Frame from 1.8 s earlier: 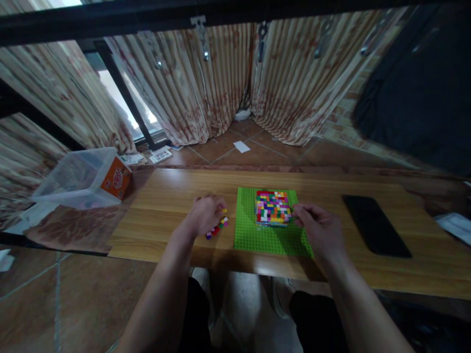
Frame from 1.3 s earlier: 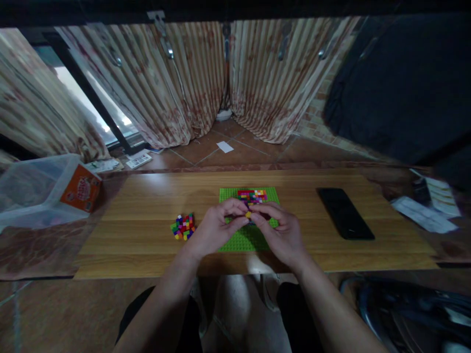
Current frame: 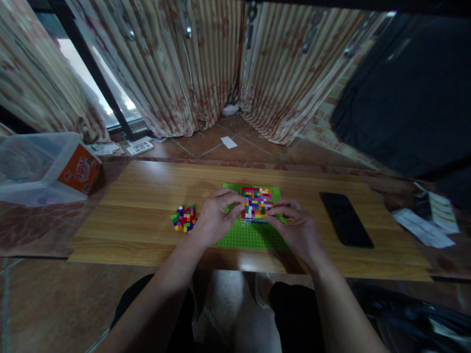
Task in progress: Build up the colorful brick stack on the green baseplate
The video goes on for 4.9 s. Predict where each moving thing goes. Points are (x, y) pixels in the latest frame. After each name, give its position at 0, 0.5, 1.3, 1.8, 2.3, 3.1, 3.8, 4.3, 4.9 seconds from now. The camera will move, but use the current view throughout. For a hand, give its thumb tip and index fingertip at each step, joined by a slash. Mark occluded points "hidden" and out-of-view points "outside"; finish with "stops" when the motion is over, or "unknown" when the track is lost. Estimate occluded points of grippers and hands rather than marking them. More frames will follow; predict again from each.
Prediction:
small white brick: (210, 216) (210, 216) (210, 216) (210, 216) (210, 216) (210, 216) (210, 216) (210, 212) (254, 214)
left hand: (244, 206)/(248, 207) (248, 208)/(252, 209) (263, 211)/(268, 211) (259, 213)/(265, 206) (257, 210)/(264, 202) (257, 212)/(265, 202) (209, 218)/(219, 213) (208, 216)/(214, 220) (256, 221)/(258, 202)
right hand: (267, 216)/(265, 215) (268, 214)/(265, 217) (281, 206)/(279, 204) (270, 206)/(272, 205) (270, 207)/(271, 204) (267, 209)/(269, 202) (272, 204)/(275, 202) (271, 203)/(272, 202) (263, 216)/(256, 211)

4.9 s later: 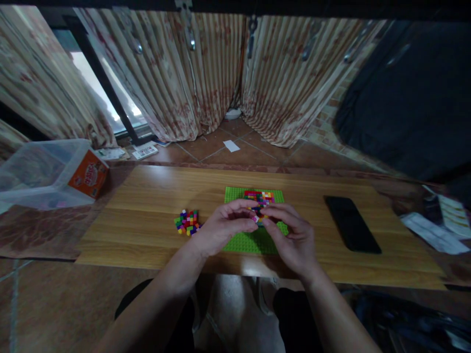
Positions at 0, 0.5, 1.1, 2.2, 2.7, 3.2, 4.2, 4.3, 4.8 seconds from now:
small white brick: (257, 218) (262, 218) (273, 211) (272, 216) (263, 219) (265, 219) hidden hidden hidden
left hand: (258, 225)/(260, 206) (259, 223)/(262, 206) (257, 221)/(259, 209) (259, 234)/(266, 222) (262, 245)/(271, 226) (261, 245)/(272, 227) (257, 229)/(259, 209) (256, 227)/(258, 206) (257, 226)/(256, 203)
right hand: (266, 220)/(259, 215) (264, 223)/(258, 219) (271, 216)/(272, 214) (271, 219)/(266, 215) (268, 221)/(257, 216) (270, 221)/(265, 220) (272, 220)/(265, 219) (266, 222)/(261, 219) (257, 224)/(250, 224)

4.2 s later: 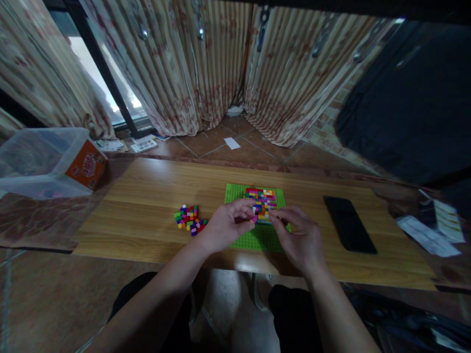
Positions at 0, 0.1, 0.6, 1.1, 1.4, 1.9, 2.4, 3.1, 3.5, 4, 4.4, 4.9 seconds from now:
small magenta brick: (255, 220) (256, 218) (254, 219) (264, 212) (264, 213) (264, 213) hidden hidden hidden hidden hidden hidden
small yellow brick: hidden hidden hidden (253, 232) (255, 235) (257, 236) (257, 236) (259, 218) hidden hidden hidden hidden
left hand: (258, 226)/(261, 206) (258, 224)/(260, 203) (258, 223)/(258, 200) (255, 237)/(263, 218) (258, 242)/(268, 218) (258, 243)/(267, 220) (258, 241)/(268, 220) (259, 219)/(267, 212) (264, 218)/(271, 209) (263, 218)/(268, 200) (263, 217)/(267, 196) (264, 219)/(266, 197)
right hand: (274, 217)/(267, 216) (268, 219)/(262, 216) (258, 221)/(251, 221) (270, 215)/(264, 213) (267, 214)/(264, 215) (269, 217)/(263, 216) (267, 218)/(262, 215) (282, 208)/(274, 208) (279, 208)/(273, 209) (273, 211)/(271, 208) (269, 211)/(272, 209) (268, 212)/(271, 211)

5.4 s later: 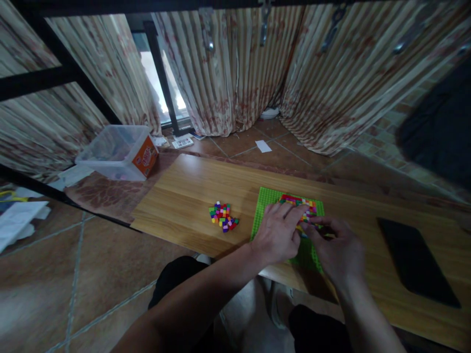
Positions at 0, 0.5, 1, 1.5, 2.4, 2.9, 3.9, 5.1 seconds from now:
left hand: (295, 231)/(307, 207) (233, 199)/(243, 184) (206, 218)/(214, 209) (209, 215)/(215, 212) (297, 232)/(297, 222) (296, 228)/(306, 219) (297, 226)/(303, 226) (220, 222)/(222, 212)
right hand: (306, 220)/(308, 223) (305, 221)/(309, 223) (336, 223)/(328, 225) (335, 231)/(335, 222) (337, 234)/(334, 225) (339, 234)/(335, 226) (336, 233)/(334, 226) (334, 235)/(334, 228)

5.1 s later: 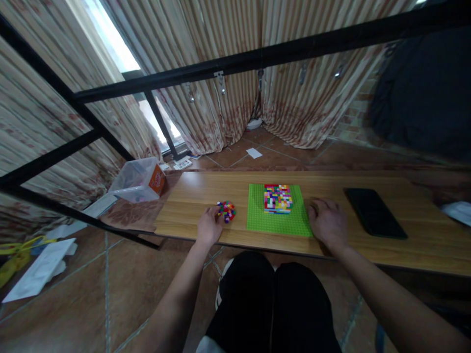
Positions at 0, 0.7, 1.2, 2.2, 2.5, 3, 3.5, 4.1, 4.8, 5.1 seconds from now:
left hand: (222, 216)/(222, 209) (216, 215)/(219, 211) (215, 212)/(217, 207) (214, 202)/(213, 206) (218, 204)/(219, 206) (217, 202)/(219, 204) (262, 205)/(260, 206) (274, 199)/(277, 204) (273, 198)/(270, 199) (273, 199)/(270, 200)

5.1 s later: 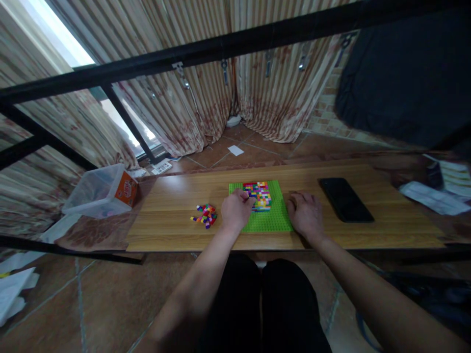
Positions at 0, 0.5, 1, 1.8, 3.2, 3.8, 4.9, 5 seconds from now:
left hand: (252, 199)/(249, 200) (224, 215)/(226, 213) (202, 223)/(205, 216) (203, 218)/(205, 212) (206, 211)/(208, 213) (206, 215)/(208, 210) (244, 209)/(246, 206) (245, 209)/(247, 208)

